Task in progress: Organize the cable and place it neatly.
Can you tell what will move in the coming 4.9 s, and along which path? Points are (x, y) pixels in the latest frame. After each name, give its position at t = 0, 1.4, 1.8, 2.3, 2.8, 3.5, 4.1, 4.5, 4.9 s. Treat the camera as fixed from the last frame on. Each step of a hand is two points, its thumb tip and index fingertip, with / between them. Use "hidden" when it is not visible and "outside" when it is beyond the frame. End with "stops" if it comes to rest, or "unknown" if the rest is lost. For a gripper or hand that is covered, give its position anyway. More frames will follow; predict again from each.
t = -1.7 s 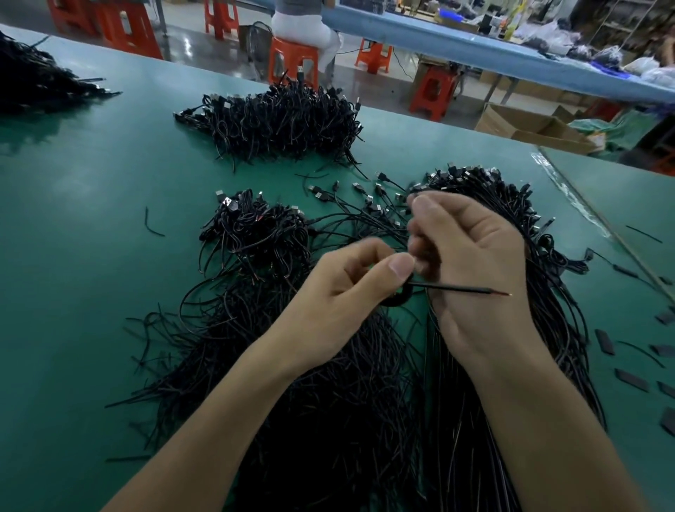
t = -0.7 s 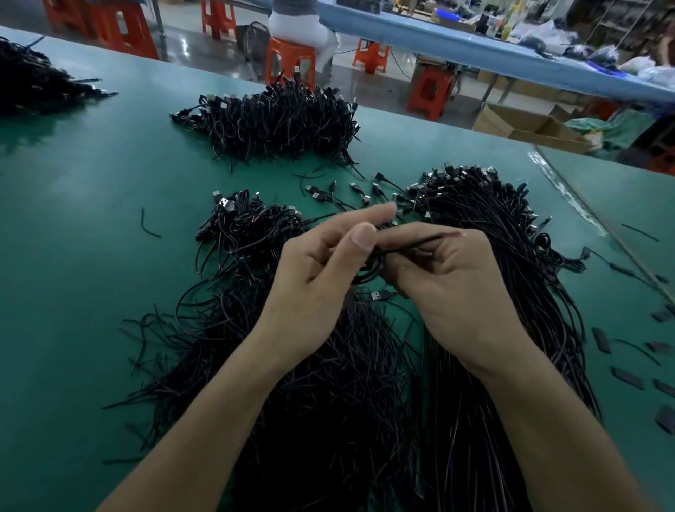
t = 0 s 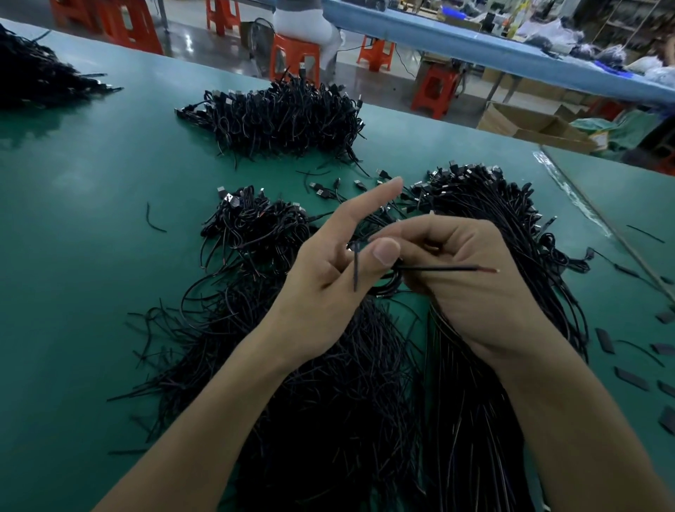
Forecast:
black USB cable: (388, 280) (363, 298) (361, 319) (368, 266) (387, 232) (394, 226) (389, 272) (368, 250) (384, 250)
black twist tie: (355, 264) (354, 287) hidden hidden hidden hidden hidden hidden hidden
left hand: (399, 239)/(404, 182) (413, 323)/(367, 328) (397, 358)/(361, 344) (372, 260)/(380, 257) (372, 242)/(386, 227) (382, 246)/(404, 252) (404, 250)/(403, 276) (360, 214)/(404, 256) (388, 275)/(397, 240)
right hand: (385, 241)/(372, 243) (364, 285)/(359, 290) (360, 301)/(362, 302) (386, 247)/(387, 249) (385, 244)/(377, 257) (400, 231)/(391, 242) (397, 238)/(392, 249) (375, 256)/(370, 263) (387, 262)/(373, 278)

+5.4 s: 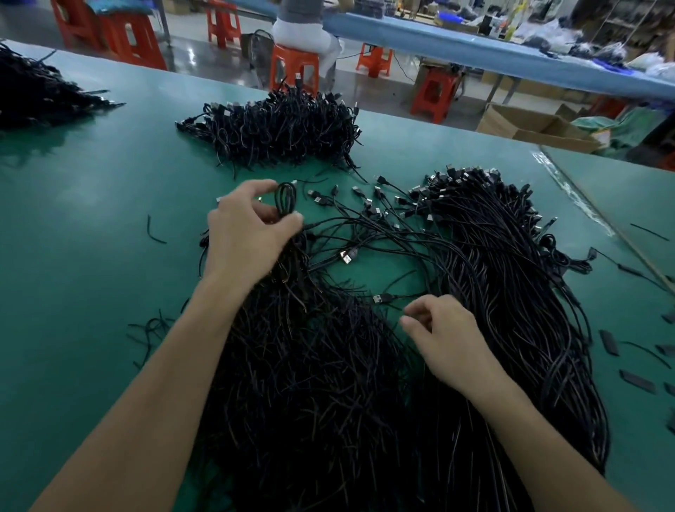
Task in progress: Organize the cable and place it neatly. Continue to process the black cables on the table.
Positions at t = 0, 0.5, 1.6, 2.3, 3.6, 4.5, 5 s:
black USB cable: hidden hidden (340, 223) (370, 246) (320, 270) (291, 247) (347, 301)
left hand: (302, 212)/(276, 177) (287, 221)/(274, 201) (286, 143)/(282, 187) (340, 248)/(339, 286) (321, 205)/(377, 225) (281, 188)/(330, 188) (368, 255)/(379, 310)
right hand: (403, 313)/(402, 312) (437, 301)/(458, 284) (413, 270)/(431, 296) (389, 247)/(389, 281) (345, 280)/(354, 323) (355, 277)/(344, 297) (364, 287)/(364, 289)

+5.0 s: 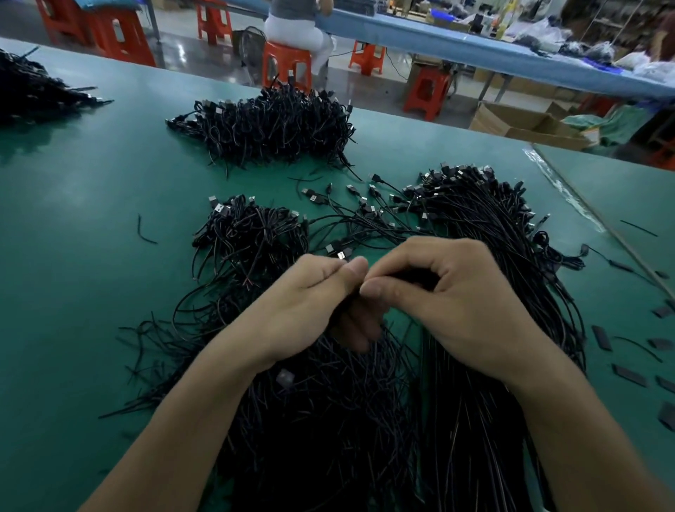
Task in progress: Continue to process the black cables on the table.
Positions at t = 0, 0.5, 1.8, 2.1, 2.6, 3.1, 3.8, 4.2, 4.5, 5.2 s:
black USB cable: (346, 303) (335, 301) (309, 247) (304, 250) (313, 232) (354, 260) (352, 261) (335, 248) (335, 248) (343, 306)
black twist tie: hidden hidden hidden hidden hidden (370, 232) (310, 246) (345, 261) (338, 266) (343, 283)
left hand: (366, 256)/(378, 311) (357, 245)/(320, 303) (301, 206)/(293, 277) (279, 201)/(320, 271) (305, 206)/(314, 248) (344, 224)/(364, 283) (340, 218)/(386, 212) (314, 210)/(369, 211) (317, 212)/(370, 243) (364, 254)/(356, 310)
right hand: (363, 288)/(363, 290) (358, 279)/(365, 282) (329, 370)/(344, 370) (336, 363)/(352, 368) (338, 323)/(344, 337) (377, 246)/(366, 225) (345, 256)/(358, 245) (347, 266)/(345, 271) (347, 273)/(339, 265) (354, 292)/(351, 293)

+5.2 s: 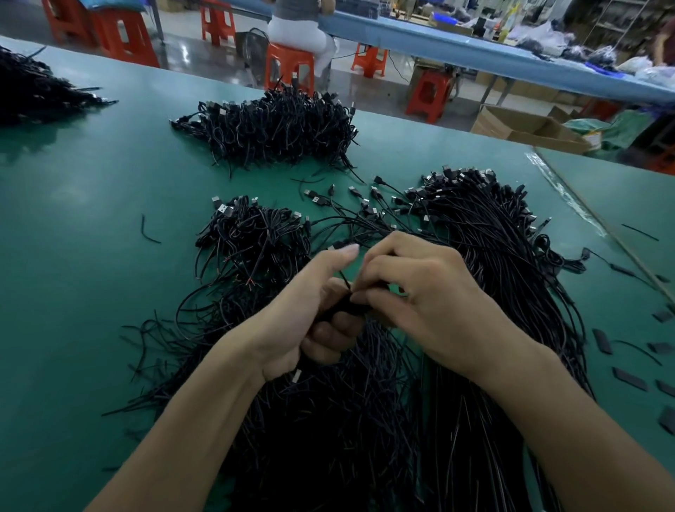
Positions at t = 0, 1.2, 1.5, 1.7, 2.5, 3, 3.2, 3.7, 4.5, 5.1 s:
black USB cable: (346, 306) (344, 306) (366, 246) (371, 248) (379, 267) (371, 256) (363, 252) (381, 283) (361, 255) (311, 219)
left hand: (368, 254)/(359, 310) (361, 291)/(370, 293) (375, 269)/(374, 238) (369, 263)/(359, 237) (395, 287)/(400, 275) (343, 241)/(390, 252) (385, 269)/(393, 243) (351, 303)/(408, 271) (378, 273)/(380, 263) (321, 227)/(315, 216)
right hand: (357, 292)/(355, 293) (367, 268)/(369, 274) (380, 255)/(377, 258) (376, 255)/(375, 263) (395, 252)/(387, 266) (374, 263)/(362, 267) (372, 271)/(358, 274) (407, 246)/(397, 259) (373, 277)/(358, 282) (403, 308)/(412, 299)

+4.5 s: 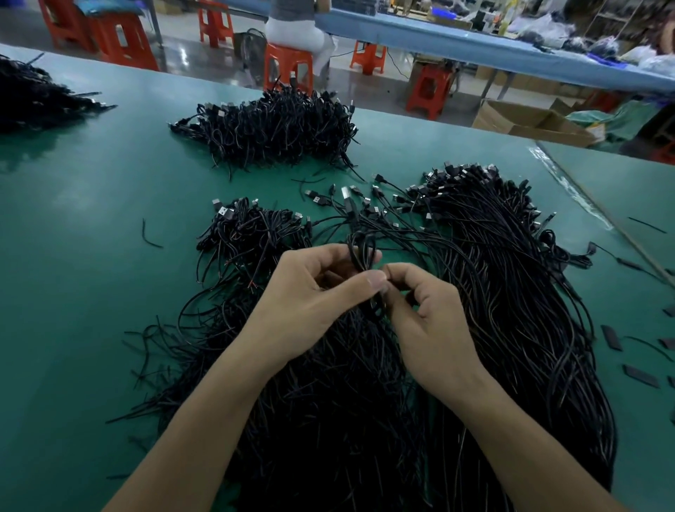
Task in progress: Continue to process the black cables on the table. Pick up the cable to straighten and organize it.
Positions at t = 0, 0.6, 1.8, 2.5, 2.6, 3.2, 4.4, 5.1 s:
black USB cable: (363, 257) (311, 220) hidden hidden hidden hidden hidden hidden
black USB cable: hidden hidden hidden (345, 210) (356, 221) (376, 258) (371, 302) (355, 292)
left hand: (380, 275)/(382, 264) (321, 228)/(316, 217) (307, 234)/(303, 233) (307, 188)/(317, 229) (326, 187)/(306, 214) (349, 244)/(330, 302) (380, 246)/(395, 330) (343, 233)/(367, 218)
right hand: (375, 278)/(360, 284) (407, 308)/(415, 299) (427, 270)/(422, 267) (406, 222)/(385, 222) (412, 245)/(392, 260) (404, 244)/(397, 250) (376, 268)/(382, 271) (368, 306)/(378, 338)

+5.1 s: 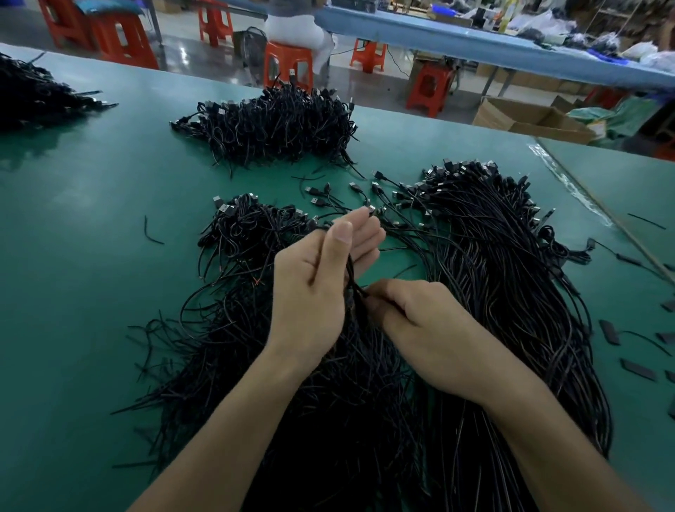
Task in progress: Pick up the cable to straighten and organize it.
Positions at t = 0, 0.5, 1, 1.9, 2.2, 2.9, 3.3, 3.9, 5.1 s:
black USB cable: (353, 285) (374, 315) (327, 276) (338, 302) (359, 310) (334, 262) (320, 262) (297, 251) (318, 253)
left hand: (342, 227)/(365, 213) (380, 266)/(376, 317) (318, 210)/(363, 213) (370, 248)/(352, 307) (369, 250)/(360, 307) (328, 222)/(319, 294) (312, 217)/(312, 293) (271, 206)/(299, 263) (302, 213)/(343, 270)
right hand: (366, 300)/(376, 331) (371, 305)/(382, 306) (346, 287)/(355, 322) (371, 283)/(380, 283) (372, 282)/(383, 287) (349, 310)/(367, 295) (356, 347)/(369, 361) (387, 276)/(383, 261) (334, 272)/(323, 273)

